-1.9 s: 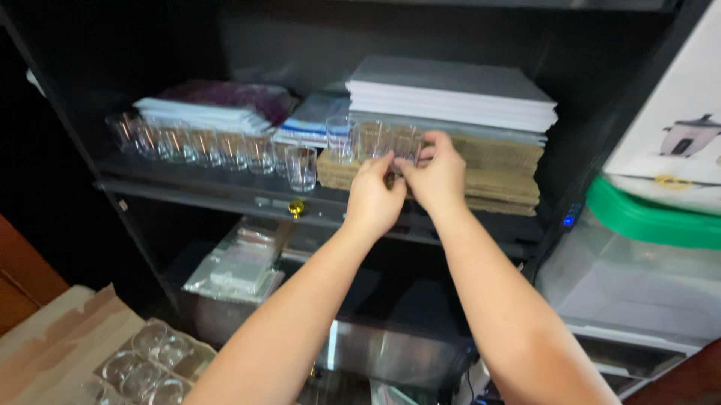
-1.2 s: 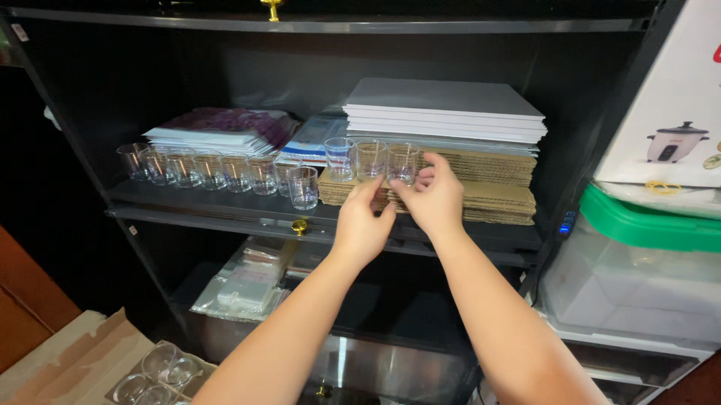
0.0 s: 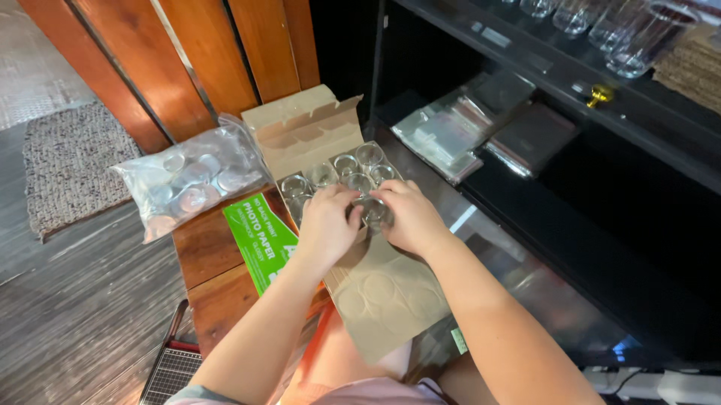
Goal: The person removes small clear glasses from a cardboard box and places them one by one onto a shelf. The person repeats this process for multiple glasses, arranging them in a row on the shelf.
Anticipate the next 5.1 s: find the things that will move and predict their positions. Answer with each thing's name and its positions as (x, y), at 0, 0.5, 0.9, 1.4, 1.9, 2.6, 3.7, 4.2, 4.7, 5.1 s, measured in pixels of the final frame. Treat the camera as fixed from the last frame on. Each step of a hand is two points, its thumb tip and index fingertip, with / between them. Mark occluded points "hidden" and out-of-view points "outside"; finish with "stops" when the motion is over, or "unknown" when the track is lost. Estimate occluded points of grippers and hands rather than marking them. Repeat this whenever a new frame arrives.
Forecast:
small clear glass: (373, 211) (373, 213) (391, 199) (441, 187) (595, 187) outside outside outside stops
left hand: (359, 209)/(360, 198) (369, 216)/(365, 204) (376, 195)/(370, 191) (436, 186)/(415, 156) (603, 202)/(580, 140) outside outside outside (427, 174)/(434, 162) (355, 191)/(352, 181)
right hand: (384, 226)/(376, 199) (377, 228)/(376, 201) (378, 212)/(395, 177) (421, 206)/(440, 172) (575, 210)/(602, 168) outside outside outside (429, 168)/(428, 158) (364, 195)/(366, 174)

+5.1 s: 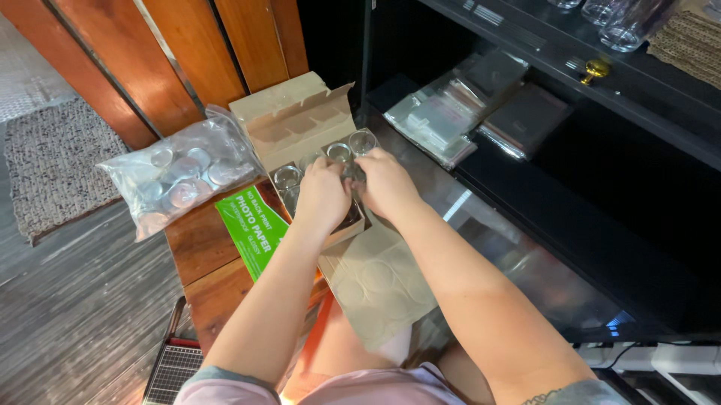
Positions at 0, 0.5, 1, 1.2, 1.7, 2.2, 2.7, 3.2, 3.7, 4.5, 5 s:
small clear glass: (349, 180) (345, 174) (352, 169) (359, 154) (434, 158) (716, 146) outside outside outside outside hidden
left hand: (347, 182)/(343, 173) (341, 186)/(341, 173) (341, 180)/(338, 161) (345, 164)/(343, 143) (417, 160)/(416, 139) (709, 159)/(695, 119) outside outside outside outside outside
right hand: (356, 186)/(357, 165) (342, 191)/(350, 169) (342, 191)/(354, 157) (352, 171)/(359, 139) (423, 179)/(444, 126) (685, 176)/outside outside outside outside outside outside

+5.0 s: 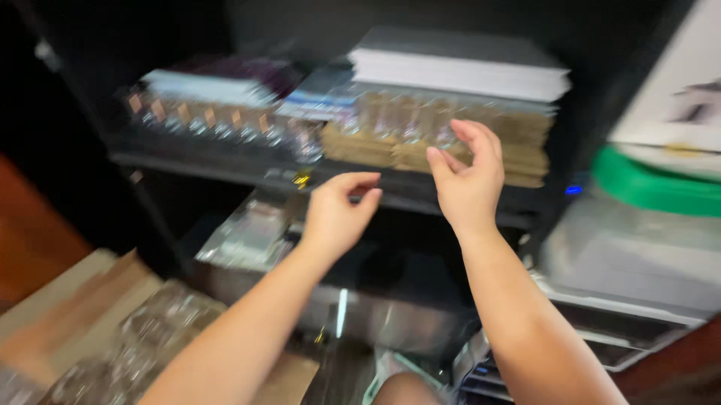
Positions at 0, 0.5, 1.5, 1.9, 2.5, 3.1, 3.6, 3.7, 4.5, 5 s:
small clear glass: hidden hidden (137, 360) (129, 328) (208, 298) (399, 215) (502, 144) (513, 137) (512, 131) (513, 127)
left hand: (377, 193)/(377, 179) (133, 322)/(127, 315) (118, 374)/(117, 362) (108, 345)/(83, 330) (202, 308)/(173, 281) (395, 224)/(379, 202) (499, 152)/(489, 142) (508, 142)/(501, 134) (497, 146)/(503, 126) (496, 156)/(507, 131)
right hand: (431, 151)/(453, 125) (229, 265)/(226, 253) (117, 390)/(133, 356) (123, 323)/(134, 305) (208, 327)/(207, 287) (396, 235)/(406, 199) (495, 161)/(530, 136) (506, 152)/(544, 129) (506, 140)/(538, 122) (507, 141)/(545, 114)

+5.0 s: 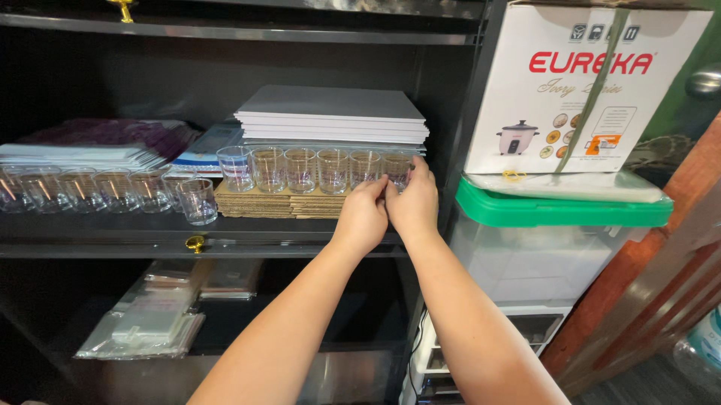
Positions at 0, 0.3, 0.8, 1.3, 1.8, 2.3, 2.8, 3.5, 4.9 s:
small clear glass: outside outside outside outside outside outside outside (308, 314) (369, 306)
left hand: (380, 198)/(387, 175) (370, 219)/(374, 198) (243, 357)/(249, 346) outside outside outside outside (317, 324)/(301, 298) (369, 315)/(362, 303)
right hand: (389, 184)/(413, 159) (385, 204)/(423, 171) (269, 314)/(268, 310) outside outside outside outside (305, 327)/(319, 296) (365, 316)/(379, 301)

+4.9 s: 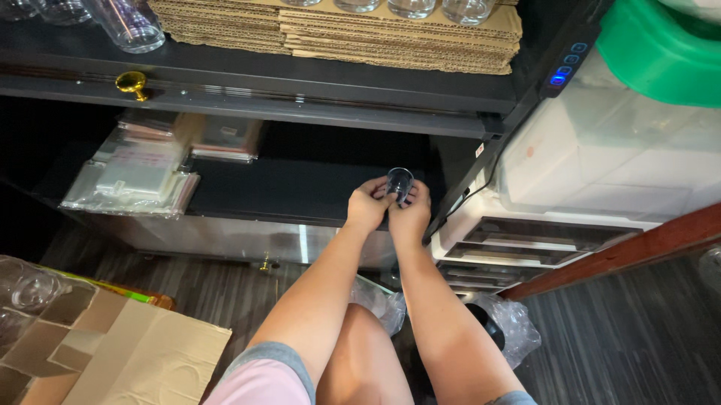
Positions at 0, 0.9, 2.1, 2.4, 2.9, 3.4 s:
small clear glass: (399, 186) (407, 198) stops
small clear glass: hidden hidden outside outside outside (127, 315)
left hand: (397, 195)/(390, 179) (315, 212)/(313, 204) outside outside outside (164, 312)/(122, 263)
right hand: (393, 196)/(412, 181) (333, 198)/(341, 186) outside outside (30, 340)/(31, 324) (170, 324)/(168, 268)

